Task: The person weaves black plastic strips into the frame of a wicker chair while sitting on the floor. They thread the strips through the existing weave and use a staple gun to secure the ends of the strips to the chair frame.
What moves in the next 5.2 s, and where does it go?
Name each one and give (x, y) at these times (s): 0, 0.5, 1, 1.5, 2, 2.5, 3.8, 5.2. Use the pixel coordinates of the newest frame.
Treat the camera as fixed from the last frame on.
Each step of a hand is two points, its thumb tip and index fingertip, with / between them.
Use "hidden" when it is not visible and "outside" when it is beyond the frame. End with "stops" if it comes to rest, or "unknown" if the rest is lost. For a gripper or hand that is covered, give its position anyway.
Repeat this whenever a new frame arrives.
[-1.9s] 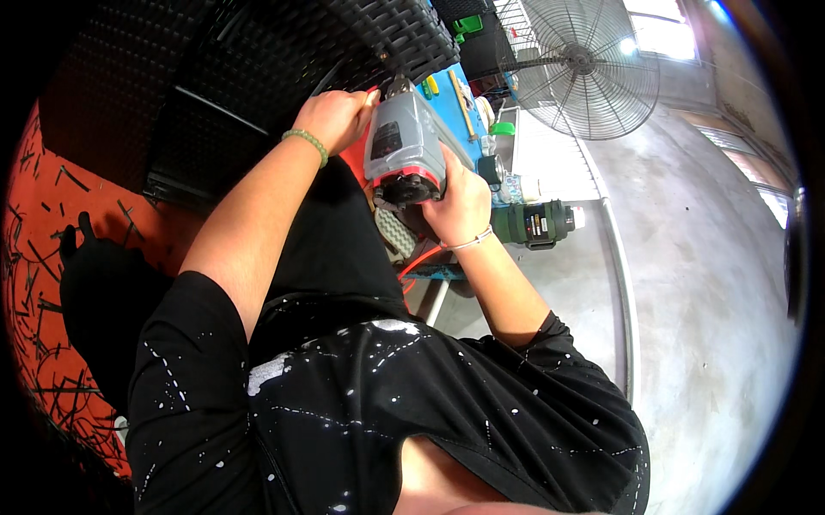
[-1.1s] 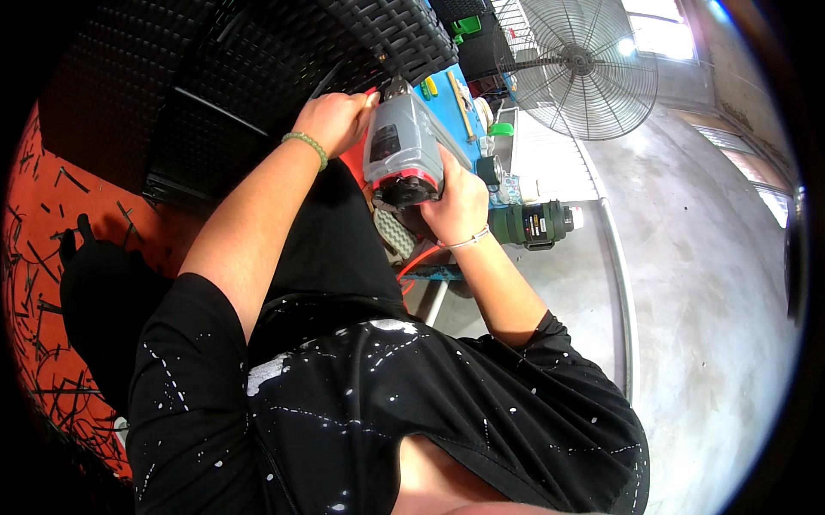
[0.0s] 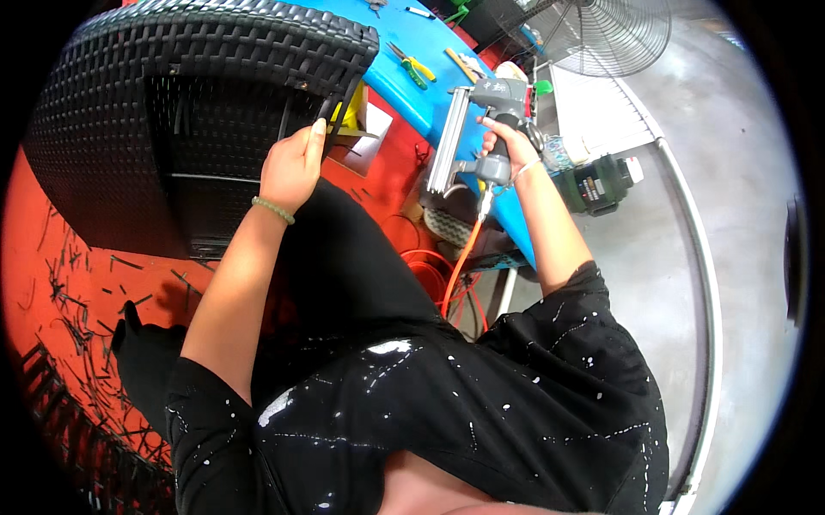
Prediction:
grey pneumatic staple gun: (482, 126) (456, 115) stops
black plastic strips: (329, 122) (319, 128) (333, 127) (325, 134) (376, 161) (411, 125) (369, 192) (351, 184)
left hand: (321, 126)/(316, 145) (318, 132)/(309, 156) (328, 134)/(323, 154) (317, 128)/(309, 143) (300, 119)/(295, 145) (328, 108)/(334, 126) (322, 104)/(342, 95) (303, 113)/(321, 107)
right hand: (487, 120)/(479, 121) (471, 104)/(466, 115) (467, 94)/(467, 99) (331, 117)/(315, 126) (356, 102)/(350, 124) (385, 95)/(382, 100) (365, 123)/(362, 148) (357, 172)/(346, 175)

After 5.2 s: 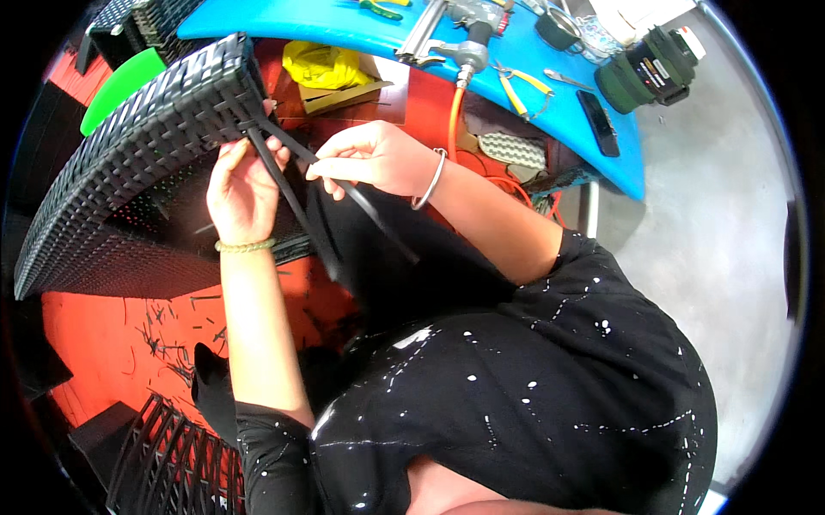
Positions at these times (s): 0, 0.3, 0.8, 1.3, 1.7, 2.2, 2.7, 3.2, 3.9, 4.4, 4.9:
yellow-handled cutters: (520, 88) (520, 88) (518, 86) (541, 77) (356, 107) (323, 119) (318, 107) (312, 90) (363, 15) outside outside
black wicker chair: (142, 180) (142, 180) (142, 180) (142, 180) (142, 180) (142, 180) (142, 180) (142, 180) (142, 180) (179, 249) (198, 252)
black plastic strips: (322, 187) (276, 196) (279, 178) (296, 175) (300, 175) (311, 178) (313, 175) (316, 173) (308, 162) (299, 159) (253, 191)
left hand: (234, 146)/(246, 131) (239, 139)/(252, 120) (249, 142)/(261, 114) (256, 131)/(269, 117) (258, 133)/(272, 123) (268, 130)/(279, 122) (271, 128)/(281, 127) (269, 131)/(280, 127) (277, 138)/(292, 141) (275, 132)/(294, 136) (246, 176)/(260, 180)
right hand: (322, 171)/(315, 177) (405, 148)/(396, 148) (511, 91)/(542, 67) (530, 93)/(555, 80) (359, 142)/(364, 96) (300, 169)/(361, 108) (308, 143)/(366, 96) (307, 112)/(347, 94) (349, 52)/(343, 15) outside (421, 3)/outside

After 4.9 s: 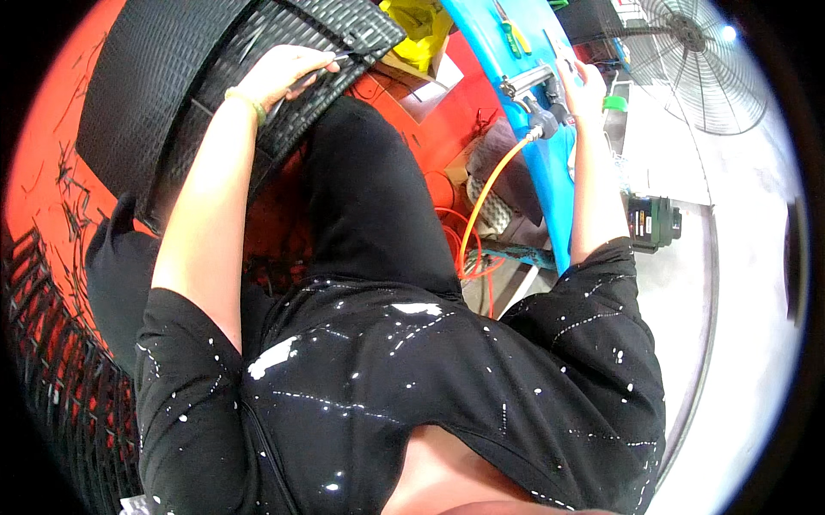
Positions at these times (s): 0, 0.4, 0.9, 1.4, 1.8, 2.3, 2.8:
yellow-handled cutters: (570, 70) hidden hidden hidden hidden hidden (598, 208)
black wicker chair: (219, 84) (213, 94) (229, 100) (196, 95) (135, 108) (124, 126) (120, 104)
black plastic strips: (316, 75) (313, 81) (317, 101) (317, 101) (251, 120) (273, 126) (289, 111)
left hand: (333, 56)/(335, 72) (330, 66)/(331, 80) (250, 172)/(244, 173) (235, 134)/(230, 150) (224, 70)/(241, 79) (285, 99)/(297, 83) (287, 107)/(285, 92)
right hand: (554, 67)/(572, 61) (377, 13)/(394, 6) (356, 18)/(369, 21) (321, 23)/outside outside outside (366, 35)/(355, 33)

